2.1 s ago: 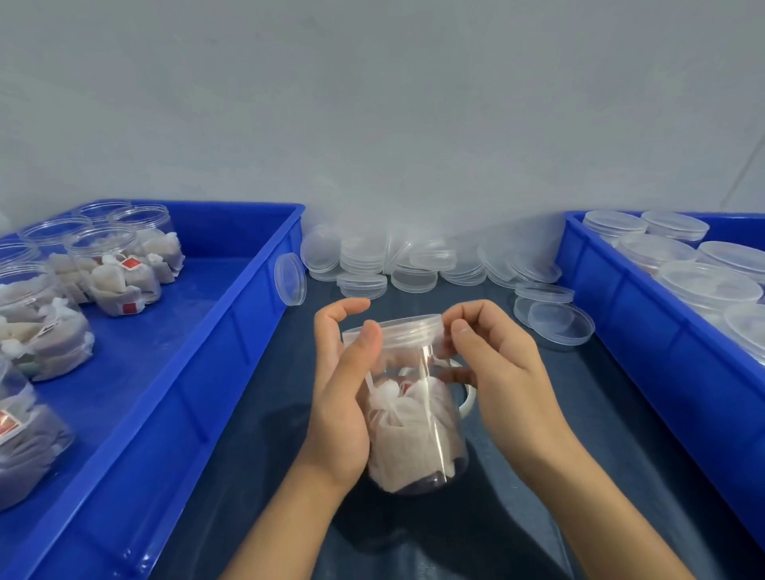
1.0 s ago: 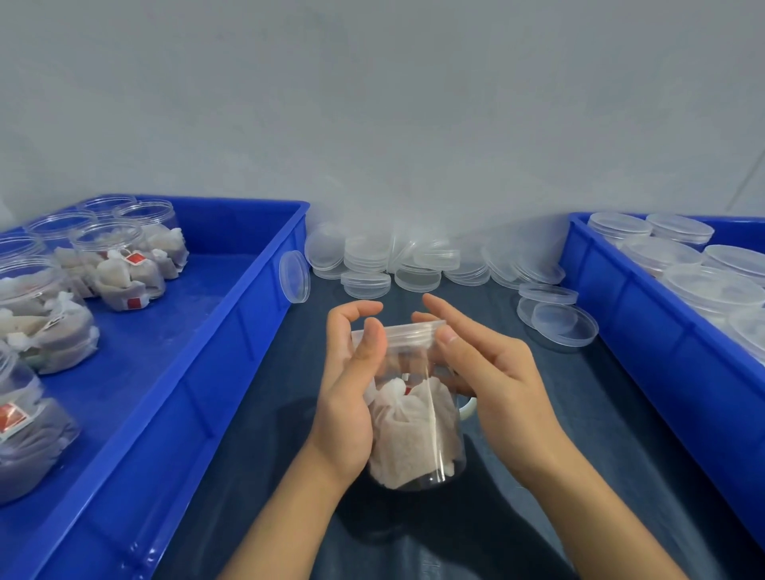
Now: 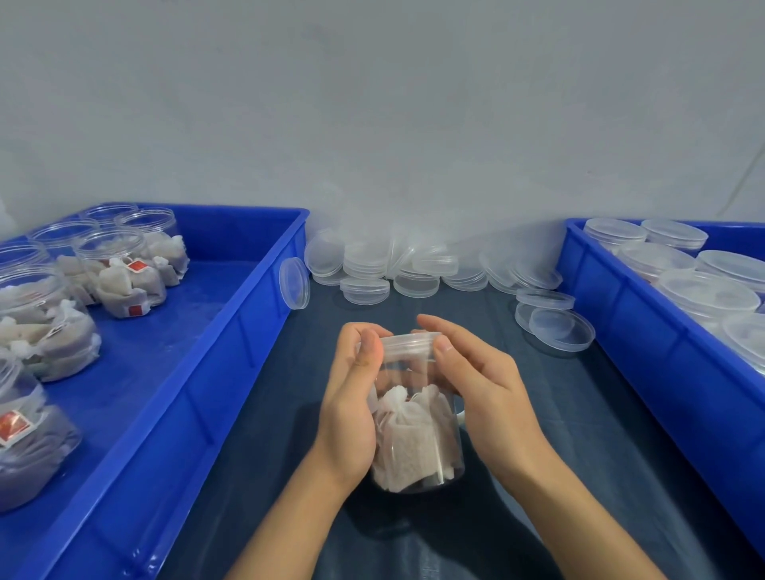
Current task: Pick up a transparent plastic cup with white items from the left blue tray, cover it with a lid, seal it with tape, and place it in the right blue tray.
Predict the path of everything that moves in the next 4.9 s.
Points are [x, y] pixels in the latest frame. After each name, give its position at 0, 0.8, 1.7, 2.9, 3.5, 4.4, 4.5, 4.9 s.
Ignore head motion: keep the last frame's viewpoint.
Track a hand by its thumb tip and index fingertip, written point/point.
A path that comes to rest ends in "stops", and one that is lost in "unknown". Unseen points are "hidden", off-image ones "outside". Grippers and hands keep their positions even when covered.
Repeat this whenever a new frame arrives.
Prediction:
clear plastic cup with white sachets: [414, 413] [423, 410] [443, 321] outside outside stops
clear plastic cup with white sachets: [26, 433] [26, 433] [26, 433] [26, 433] [26, 433] [26, 433] [26, 433] [48, 425]
left hand: [378, 332]/[395, 348] [376, 343]/[393, 327] [496, 369]/[430, 301] outside [655, 418]/[715, 393] [219, 389]/[240, 350] [117, 370]/[149, 333] outside
right hand: [440, 342]/[418, 320] [456, 327]/[428, 341] [459, 283]/[474, 262] outside [684, 405]/[637, 365] [246, 387]/[213, 344] [162, 379]/[111, 335] outside

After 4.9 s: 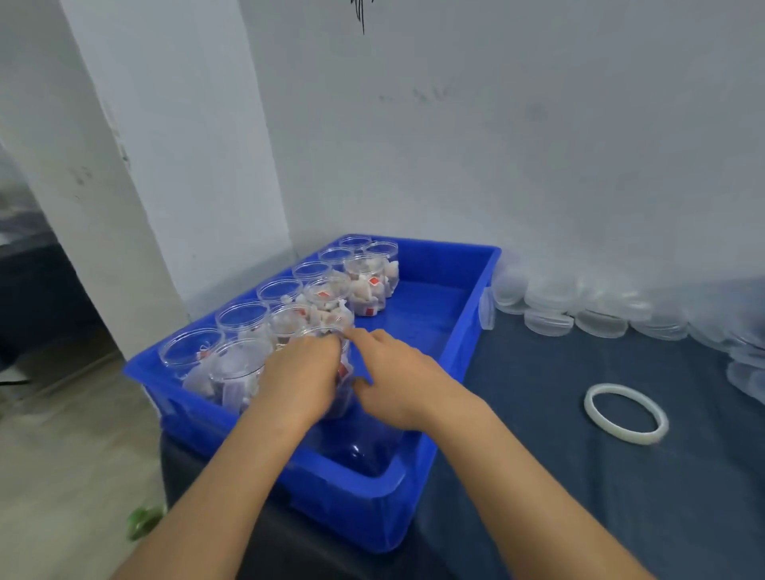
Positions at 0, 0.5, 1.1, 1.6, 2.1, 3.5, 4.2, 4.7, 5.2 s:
clear plastic cup with white sachets: [335, 377] [444, 246] [568, 356] [629, 363] [636, 363] [621, 357] stops
translucent round plastic lid: [749, 380] [749, 380] [749, 380] outside [763, 363] [681, 382] [663, 374] [656, 389] [652, 391]
left hand: [336, 366]/[334, 347] [432, 280]/[453, 271] [564, 373]/[546, 321] [635, 371]/[589, 319] [648, 409]/[603, 326] [634, 392]/[581, 322] [632, 388]/[579, 320] stops
right hand: [355, 378]/[345, 332] [432, 287]/[445, 213] [546, 377]/[562, 331] outside outside/[764, 392] [658, 396]/[703, 359] [667, 376]/[692, 374] [654, 398]/[682, 389] [644, 402]/[673, 391]

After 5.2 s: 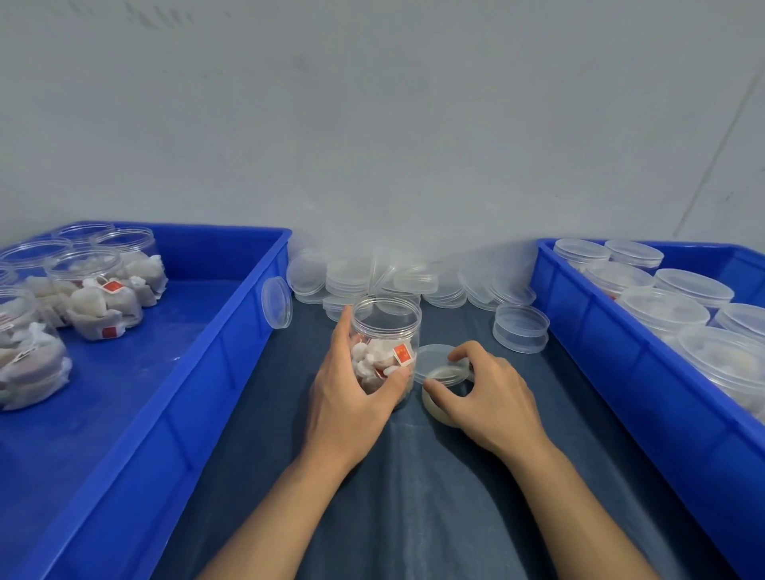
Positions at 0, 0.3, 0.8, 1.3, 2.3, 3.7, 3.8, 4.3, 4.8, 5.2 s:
clear plastic cup with white sachets: [385, 347] [392, 347] [409, 356] [408, 364] [411, 372] [413, 360] stops
translucent round plastic lid: [439, 364] [459, 338] [436, 315] [428, 325] [425, 329] [429, 324] [429, 325] [432, 327] stops
left hand: [408, 372]/[350, 306] [416, 376]/[359, 303] [430, 396]/[388, 307] [428, 390]/[385, 307] [422, 388]/[385, 312] [435, 398]/[392, 311] [436, 399]/[393, 312] [429, 394]/[391, 309] stops
right hand: [427, 381]/[451, 362] [444, 348]/[471, 343] [447, 334]/[439, 306] [446, 339]/[433, 314] [450, 345]/[431, 321] [446, 346]/[438, 314] [448, 344]/[436, 311] [437, 343]/[439, 313] [436, 350]/[437, 304] [444, 344]/[439, 303]

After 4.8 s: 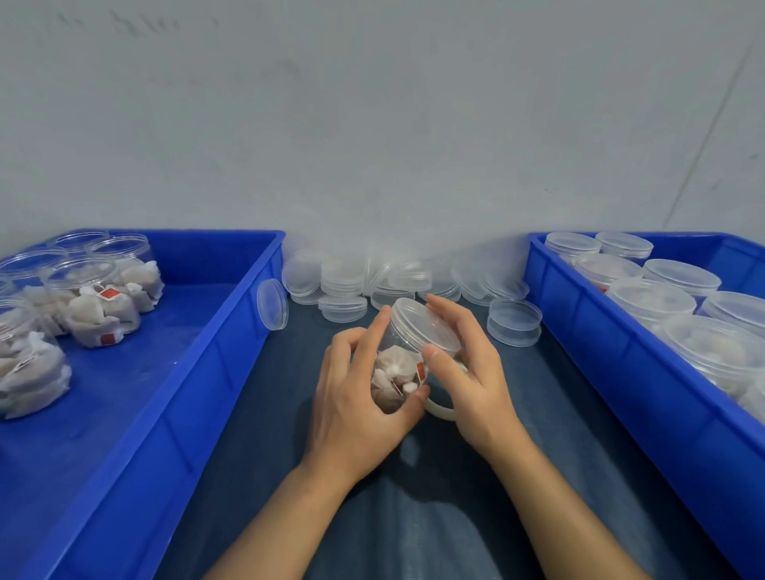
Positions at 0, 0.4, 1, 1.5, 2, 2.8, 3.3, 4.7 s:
clear plastic cup with white sachets: [408, 361] [409, 361] [410, 362] [409, 362] [410, 361] [408, 359] [408, 356] [399, 342]
translucent round plastic lid: [426, 326] [428, 327] [430, 328] [427, 329] [427, 328] [424, 328] [423, 326] [397, 314]
left hand: [421, 391]/[383, 310] [421, 391]/[387, 309] [422, 392]/[388, 309] [420, 391]/[383, 308] [422, 389]/[384, 308] [423, 393]/[383, 308] [432, 399]/[379, 306] [420, 374]/[365, 309]
right hand: [427, 347]/[428, 301] [435, 340]/[430, 300] [429, 337]/[434, 302] [423, 337]/[433, 303] [432, 344]/[427, 301] [414, 351]/[432, 302] [402, 349]/[430, 302] [467, 283]/[457, 295]

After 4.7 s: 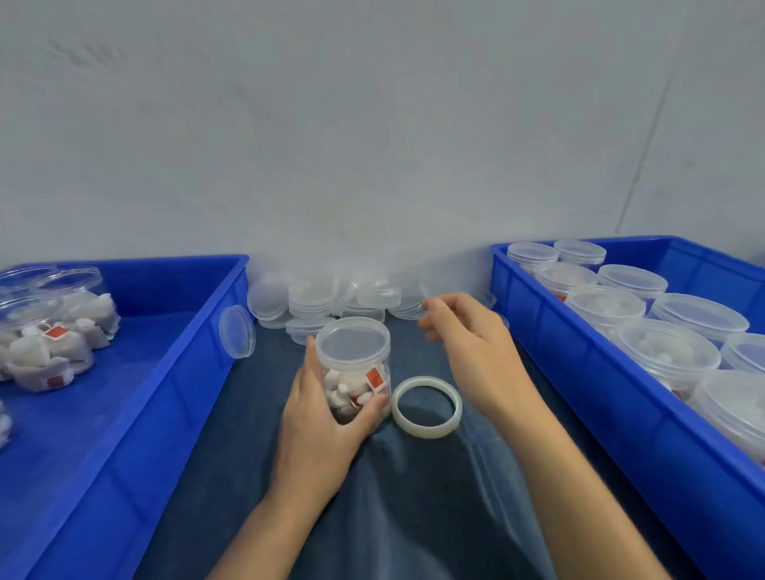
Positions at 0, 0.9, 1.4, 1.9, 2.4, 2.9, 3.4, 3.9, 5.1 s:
clear plastic cup with white sachets: [355, 371] [335, 374] stops
roll of clear tape: [427, 407] [400, 359] [396, 359] [401, 358] [400, 360] [425, 348] [430, 345] [429, 349] [427, 356]
left hand: [387, 396]/[329, 333] [371, 378]/[347, 328] [375, 381]/[357, 337] [369, 379]/[369, 366] [361, 372]/[360, 346] [375, 381]/[381, 365] [396, 380]/[385, 365] [382, 378]/[386, 380] [336, 377]/[337, 393]
right hand: [426, 303]/[418, 315] [417, 376]/[414, 381] [402, 395]/[386, 385] [401, 385]/[390, 373] [398, 389]/[391, 380] [417, 368]/[414, 363] [419, 371]/[414, 363] [413, 367]/[416, 365] [403, 360]/[399, 340]

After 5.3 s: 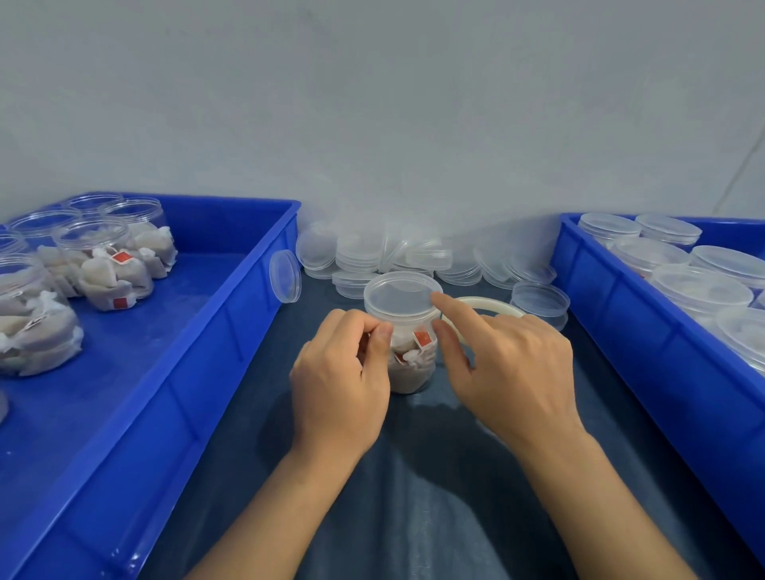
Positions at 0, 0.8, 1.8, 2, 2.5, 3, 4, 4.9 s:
clear plastic cup with white sachets: [404, 335] [404, 335] [380, 352] [382, 356] [387, 361] [393, 372] [399, 343] [406, 344]
translucent round plastic lid: [403, 295] [403, 295] [383, 305] [387, 306] [394, 309] [406, 318] [411, 306] [420, 308]
roll of clear tape: [483, 319] [482, 318] [455, 326] [447, 329] [452, 326] [465, 344] [461, 356] [487, 347]
left hand: [380, 324]/[377, 342] [390, 317]/[360, 291] [381, 313]/[361, 307] [381, 309]/[365, 315] [377, 304]/[368, 324] [374, 299]/[378, 330] [436, 357]/[374, 283] [440, 356]/[385, 283]
right hand: [448, 316]/[442, 295] [443, 313]/[444, 298] [447, 340]/[428, 309] [451, 339]/[433, 311] [456, 333]/[445, 313] [450, 335]/[439, 317] [463, 326]/[446, 310] [460, 327]/[454, 307]

